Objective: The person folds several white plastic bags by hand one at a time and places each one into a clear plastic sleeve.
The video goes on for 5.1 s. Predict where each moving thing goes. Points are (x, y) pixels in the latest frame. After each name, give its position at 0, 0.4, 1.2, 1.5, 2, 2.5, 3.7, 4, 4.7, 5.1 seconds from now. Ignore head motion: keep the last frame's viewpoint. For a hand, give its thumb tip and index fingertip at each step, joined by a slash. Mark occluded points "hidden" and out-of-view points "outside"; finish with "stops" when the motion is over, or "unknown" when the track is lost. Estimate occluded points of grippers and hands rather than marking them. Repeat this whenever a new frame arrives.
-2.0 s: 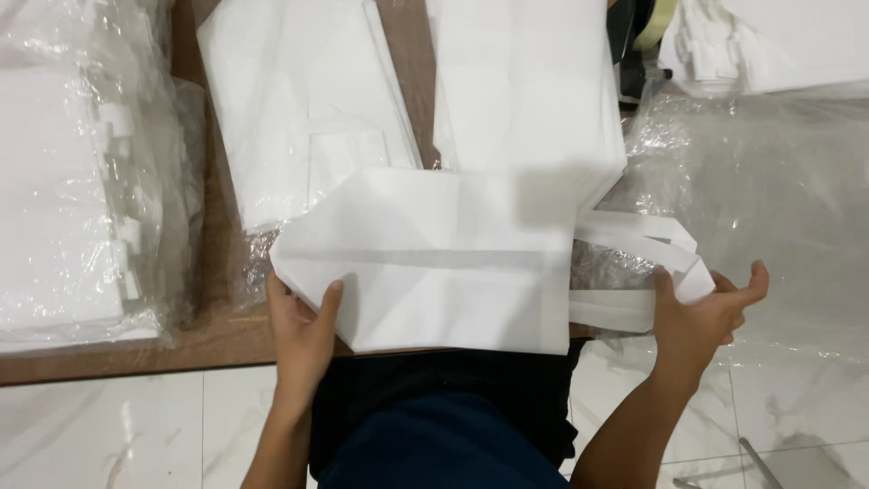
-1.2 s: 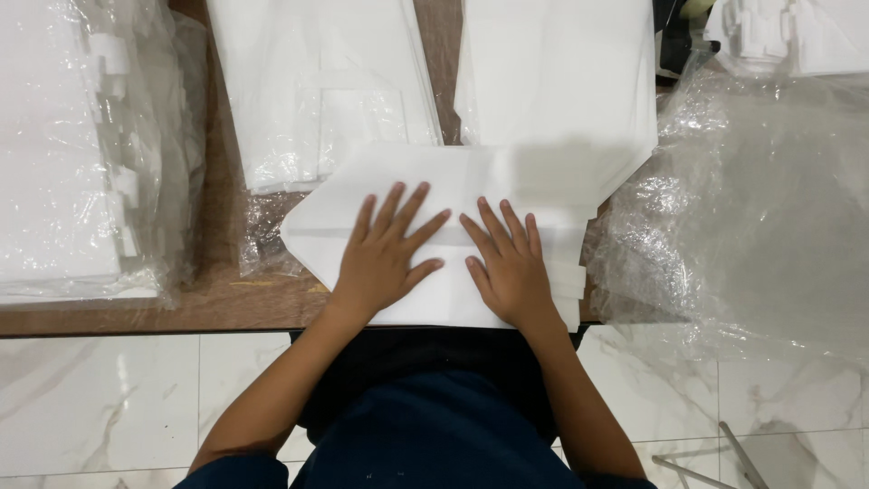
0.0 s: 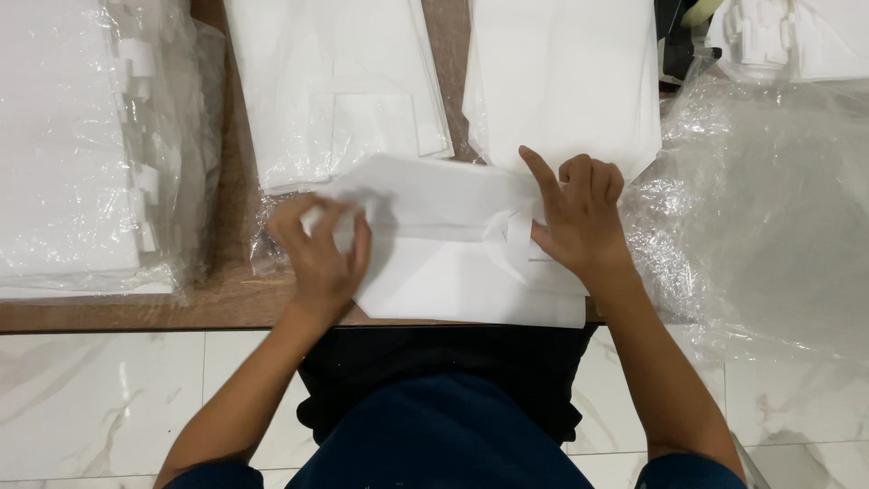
white plastic bag with handles: (455, 240) (444, 233) (453, 259) (459, 267) (444, 265) (469, 264) (466, 250) (444, 305) (609, 193) (566, 288)
left hand: (355, 213)/(344, 200) (498, 308)/(500, 246) (468, 278)/(479, 243) (451, 281)/(464, 241) (383, 264)/(337, 203) (420, 314)/(440, 267) (431, 238)/(436, 224) (271, 159)/(309, 135) (452, 359)/(447, 293) (342, 240)/(334, 237)
right hand: (547, 216)/(527, 152) (550, 214)/(529, 165) (482, 310)/(483, 244) (458, 272)/(467, 247) (485, 277)/(524, 222) (520, 271)/(585, 229) (487, 304)/(505, 254) (488, 335)/(480, 291) (580, 293)/(626, 233) (583, 351)/(561, 327)

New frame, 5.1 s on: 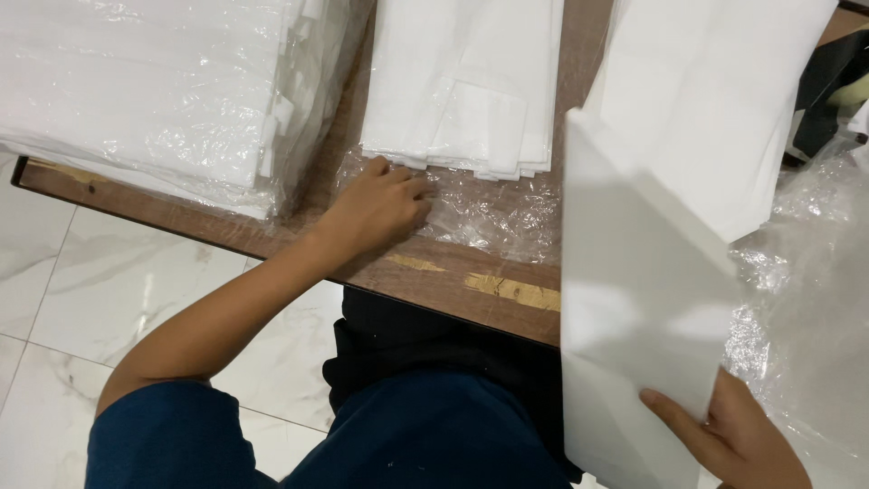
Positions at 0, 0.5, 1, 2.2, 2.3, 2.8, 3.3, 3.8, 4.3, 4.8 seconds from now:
white plastic bag with handles: (645, 326) (515, 334) (513, 303) (473, 134) (471, 127) (473, 66) (482, 46) (485, 28) (483, 26) (522, 37)
clear plastic sleeve: (464, 75) (473, 69) (488, 54) stops
left hand: (426, 217)/(418, 212) (435, 149)/(438, 147) (410, 116)/(415, 120) (463, 312)/(480, 269) (464, 297)/(480, 259) (439, 228)/(463, 174) (472, 265)/(445, 251) (472, 245)/(443, 257) (459, 223)/(450, 187) (455, 232)/(436, 208)
right hand: (648, 394)/(626, 363) (542, 393)/(533, 334) (548, 368)/(508, 315) (496, 205)/(517, 151) (488, 216)/(511, 159) (493, 219)/(489, 170) (505, 208)/(505, 184) (503, 205)/(510, 177) (491, 215)/(500, 173) (568, 299)/(547, 291)

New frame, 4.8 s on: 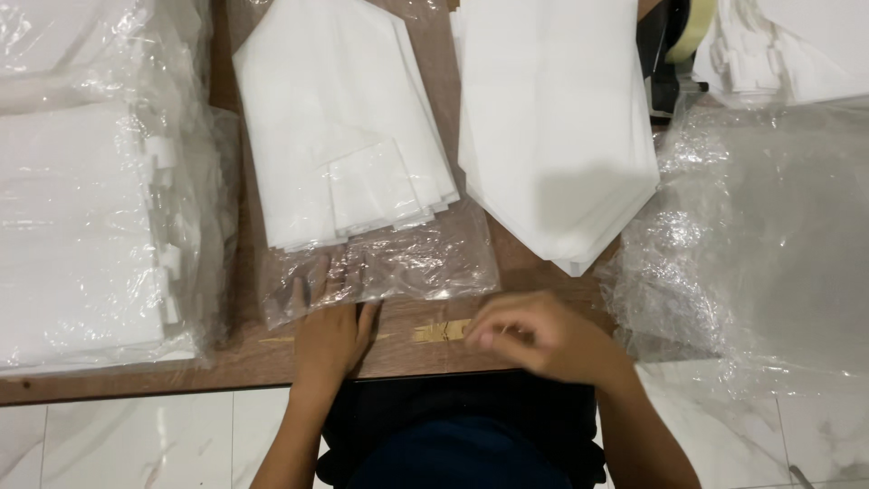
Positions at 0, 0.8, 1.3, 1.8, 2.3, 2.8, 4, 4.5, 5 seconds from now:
white plastic bag with handles: (554, 109) (584, 178) (558, 199) (478, 284) (476, 275) (474, 277) (481, 318) (478, 327) (467, 328)
left hand: (380, 299)/(357, 282) (546, 327)/(584, 262) (416, 259)/(412, 219) (372, 296)/(313, 275) (468, 307)/(451, 247) (431, 299)/(384, 239) (397, 336)/(401, 321) (441, 394)/(440, 338) (426, 357)/(395, 298)
right hand: (485, 338)/(467, 335) (577, 299)/(594, 298) outside (615, 331)/(612, 273) (495, 297)/(492, 256) (545, 285)/(521, 257) (538, 328)/(518, 309) (538, 363)/(508, 332) (488, 350)/(469, 315)

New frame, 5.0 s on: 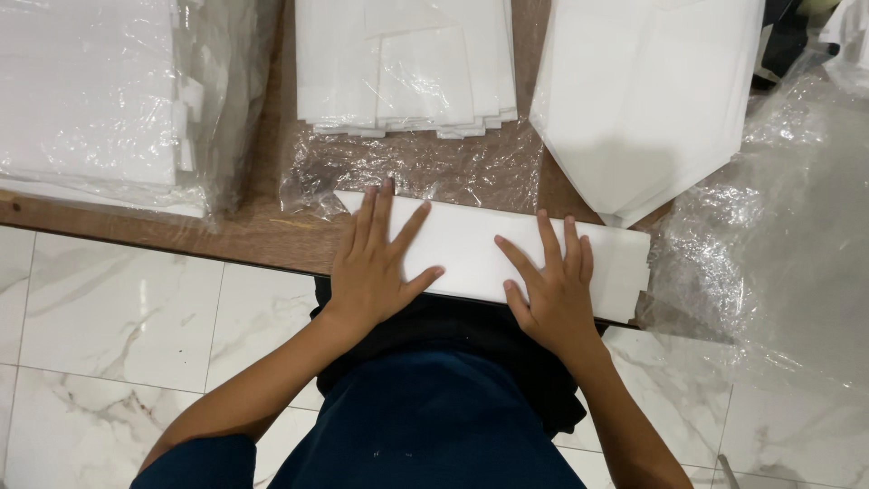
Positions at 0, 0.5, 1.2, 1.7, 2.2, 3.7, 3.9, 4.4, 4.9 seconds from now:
white plastic bag with handles: (489, 255) (496, 252) (505, 260) (498, 263) (513, 245) (475, 311) (462, 298) (427, 259) (425, 221)
clear plastic sleeve: (407, 54) (407, 54) (407, 54) (407, 54) (407, 54) (393, 1) outside outside outside
left hand: (446, 271)/(426, 204) (439, 269)/(399, 182) (444, 289)/(460, 252) (449, 278)/(478, 207) (490, 240)/(497, 244) (394, 145)/(404, 137) (396, 147)/(402, 139) (377, 146)/(378, 143) (401, 177)/(406, 166)
right hand: (510, 280)/(499, 240) (557, 281)/(610, 224) (607, 271)/(669, 228) (622, 296)/(654, 276) (718, 344)/(642, 274) (482, 338)/(466, 268) (458, 306)/(446, 226) (420, 230)/(434, 181) (409, 191)/(427, 184)

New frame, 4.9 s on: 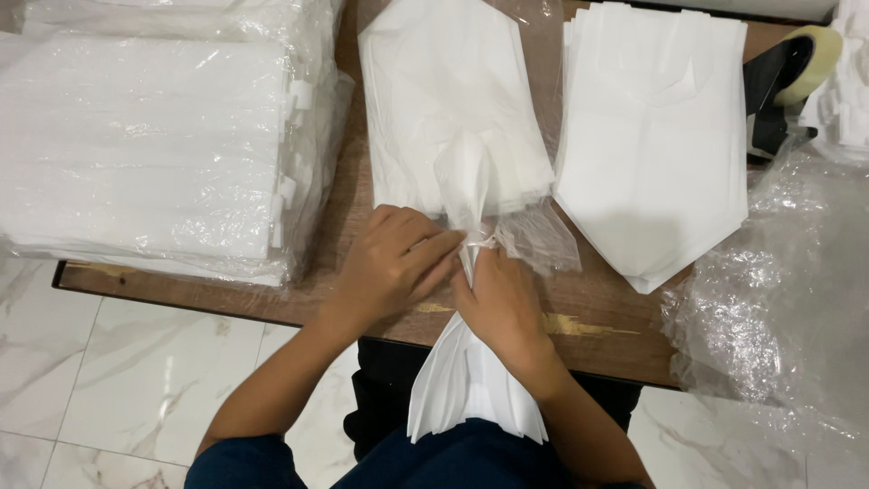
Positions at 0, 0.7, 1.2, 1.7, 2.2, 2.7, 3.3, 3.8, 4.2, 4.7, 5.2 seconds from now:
white plastic bag with handles: (472, 285) (462, 253) (468, 230) (472, 220) (456, 168) (457, 167) (462, 174) (460, 168) (457, 123) (455, 89) (456, 84)
left hand: (457, 249)/(461, 240) (397, 314)/(399, 283) (429, 318)/(380, 254) (425, 364)/(402, 264) (422, 297)/(384, 259) (401, 286)/(384, 251) (424, 287)/(390, 241) (475, 311)/(450, 254) (448, 258)/(463, 207) (427, 169)/(422, 145) (450, 203)/(450, 164)
right hand: (459, 261)/(473, 255) (527, 277)/(529, 253) (534, 299)/(545, 251) (555, 278)/(551, 251) (535, 286)/(564, 231) (514, 289)/(505, 300) (523, 288)/(531, 256) (540, 267)/(561, 239) (509, 254)/(502, 214) (510, 197)/(524, 170) (520, 221)/(528, 224)

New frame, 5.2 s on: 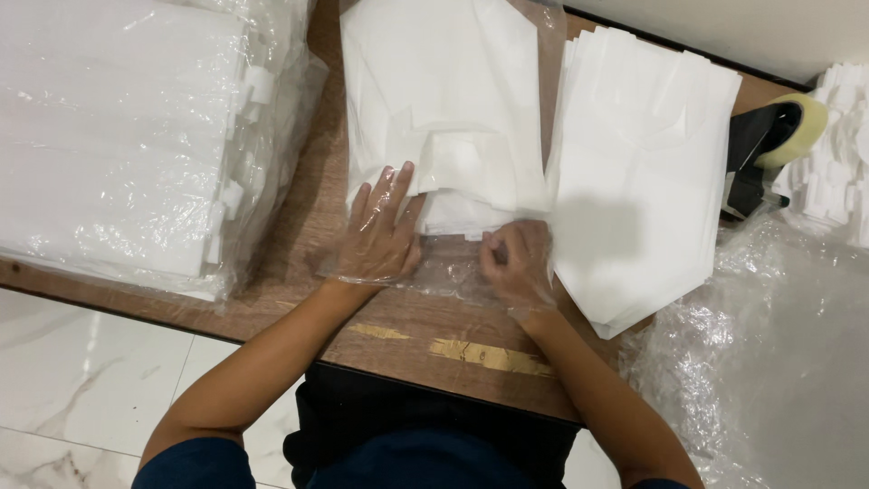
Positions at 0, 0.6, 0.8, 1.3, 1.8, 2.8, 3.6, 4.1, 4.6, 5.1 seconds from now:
white plastic bag with handles: (642, 177) (642, 177) (642, 177) (642, 177) (642, 177) (642, 177) (642, 177) (642, 177) (642, 177) (654, 255)
left hand: (422, 235)/(428, 191) (424, 213)/(425, 206) (424, 220)/(429, 196) (428, 227)/(434, 201) (429, 235)/(429, 210) (429, 236)/(433, 210) (441, 230)/(434, 209) (432, 273)/(412, 238) (539, 410)/(556, 367) (616, 373)/(595, 320)
right hand: (494, 252)/(502, 257) (484, 235)/(490, 215) (502, 236)/(510, 207) (501, 227)/(518, 212) (508, 232)/(507, 241) (495, 230)/(495, 228) (488, 225)/(480, 224) (469, 384)/(464, 336) (569, 342)/(590, 294) (683, 379)/(685, 358)

